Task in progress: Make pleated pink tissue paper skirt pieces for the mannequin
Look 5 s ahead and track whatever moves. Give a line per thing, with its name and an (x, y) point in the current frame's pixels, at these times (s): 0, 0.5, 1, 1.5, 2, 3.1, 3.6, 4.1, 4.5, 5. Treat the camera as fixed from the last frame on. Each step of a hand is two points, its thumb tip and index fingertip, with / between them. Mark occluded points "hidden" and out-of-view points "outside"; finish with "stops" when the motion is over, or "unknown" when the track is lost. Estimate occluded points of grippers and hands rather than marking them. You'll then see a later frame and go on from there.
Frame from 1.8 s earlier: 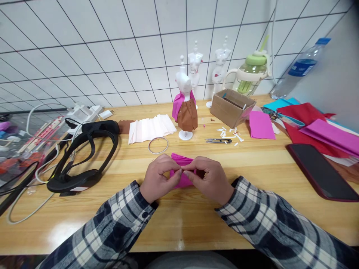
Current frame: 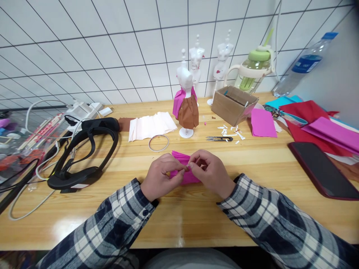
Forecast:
pleated pink tissue paper: (185, 167) (185, 167) (185, 167) (185, 167) (185, 167) (183, 179) (183, 175) (182, 178) stops
left hand: (185, 170)/(189, 173) (184, 170)/(191, 169) (181, 170)/(189, 169) (184, 171)/(188, 170) (182, 166)/(181, 156) (185, 163)/(187, 165) (186, 162)/(186, 164) (187, 163)/(188, 165) (187, 164)/(188, 164) (187, 166)/(187, 168)
right hand: (190, 166)/(190, 167) (209, 143)/(209, 141) (200, 153)/(196, 151) (189, 168)/(188, 169) (194, 158)/(191, 158) (189, 165)/(194, 139) (190, 162)/(190, 159) (189, 163)/(187, 162) (192, 163)/(183, 160) (194, 159)/(187, 157)

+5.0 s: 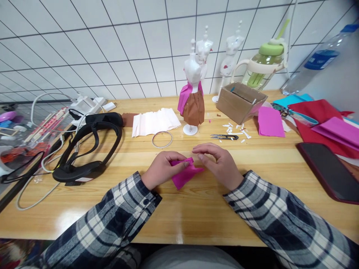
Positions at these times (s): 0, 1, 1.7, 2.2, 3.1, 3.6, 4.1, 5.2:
pleated pink tissue paper: (186, 173) (189, 170) (191, 173) (191, 174) (191, 175) (192, 176) (192, 170) (186, 152)
left hand: (191, 164)/(191, 165) (184, 158)/(185, 160) (182, 160)/(184, 159) (183, 161)/(183, 161) (184, 164)/(190, 164) (185, 170)/(187, 169) (172, 145)/(165, 125) (187, 163)/(185, 160)
right hand: (198, 157)/(192, 154) (196, 157)/(196, 141) (203, 157)/(196, 147) (203, 160)/(197, 159) (203, 160)/(200, 162) (201, 157)/(199, 154) (204, 159)/(202, 159) (196, 160)/(191, 159)

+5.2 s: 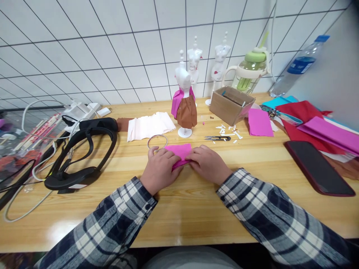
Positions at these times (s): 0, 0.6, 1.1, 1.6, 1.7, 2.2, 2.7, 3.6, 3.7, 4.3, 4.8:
pleated pink tissue paper: (180, 155) (182, 159) (184, 159) (185, 158) (185, 158) (186, 158) (187, 158) (185, 157) (186, 157) (186, 168) (185, 166)
right hand: (191, 161)/(186, 162) (192, 163)/(191, 164) (194, 162)/(191, 162) (198, 161)/(195, 160) (199, 161)/(195, 157) (198, 161)/(196, 160) (202, 159)/(195, 155) (193, 164)/(192, 161) (194, 160)/(192, 160) (195, 160)/(192, 159) (195, 161)/(190, 154)

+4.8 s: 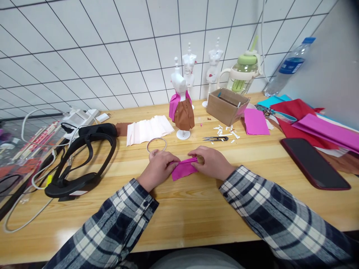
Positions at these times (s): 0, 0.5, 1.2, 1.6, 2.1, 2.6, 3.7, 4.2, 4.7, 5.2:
pleated pink tissue paper: (185, 168) (187, 169) (188, 171) (189, 170) (186, 171) (186, 167) (183, 160) stops
thin white tape roll: (156, 145) (156, 145) (156, 145) (156, 145) (156, 145) (157, 147) (162, 141) (173, 151) stops
left hand: (177, 162)/(181, 164) (177, 164)/(180, 165) (178, 170)/(183, 169) (180, 171)/(182, 170) (173, 157)/(174, 154) (158, 155)/(159, 156) (163, 151)/(165, 154) (179, 167)/(184, 152) (180, 167)/(186, 154) (180, 167)/(183, 165)
right hand: (194, 162)/(189, 156) (197, 160)/(193, 160) (201, 163)/(197, 168) (204, 162)/(197, 166) (203, 155)/(196, 155) (195, 159)/(193, 159) (201, 145)/(197, 145) (181, 163)/(182, 151) (181, 162)/(185, 163) (186, 161)/(184, 162)

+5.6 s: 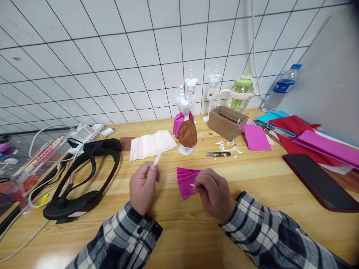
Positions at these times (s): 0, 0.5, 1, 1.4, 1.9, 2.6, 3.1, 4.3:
small piece of white tape: (192, 185) (189, 180) (187, 185) (185, 175) (189, 177) (190, 178) (185, 184) (187, 185)
left hand: (155, 166)/(160, 176) (180, 181)/(181, 173) (186, 187)/(188, 188) (184, 182)/(191, 177) (187, 187)/(195, 178) (190, 190)/(196, 180) (185, 184)/(185, 188) (187, 186)/(189, 189)
right hand: (196, 184)/(194, 189) (192, 179)/(192, 183) (188, 184)/(189, 187) (193, 181)/(189, 178) (193, 181)/(190, 179) (194, 181)/(192, 181) (189, 186)/(183, 185) (191, 186)/(189, 187)

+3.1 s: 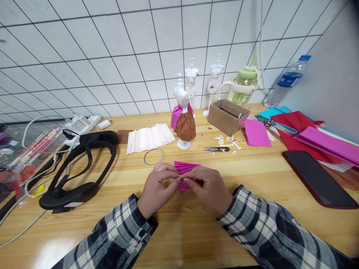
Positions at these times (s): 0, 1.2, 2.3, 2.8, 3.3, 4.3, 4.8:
left hand: (182, 178)/(181, 181) (183, 180)/(185, 183) (183, 180)/(187, 180) (180, 180)/(186, 181) (184, 184)/(187, 183) (183, 183)/(188, 182) (183, 185)/(189, 186)
right hand: (186, 180)/(179, 179) (187, 180)/(185, 180) (212, 149)/(210, 148) (193, 170)/(191, 169) (188, 182)/(187, 182) (190, 180)/(188, 181) (191, 183)/(190, 185)

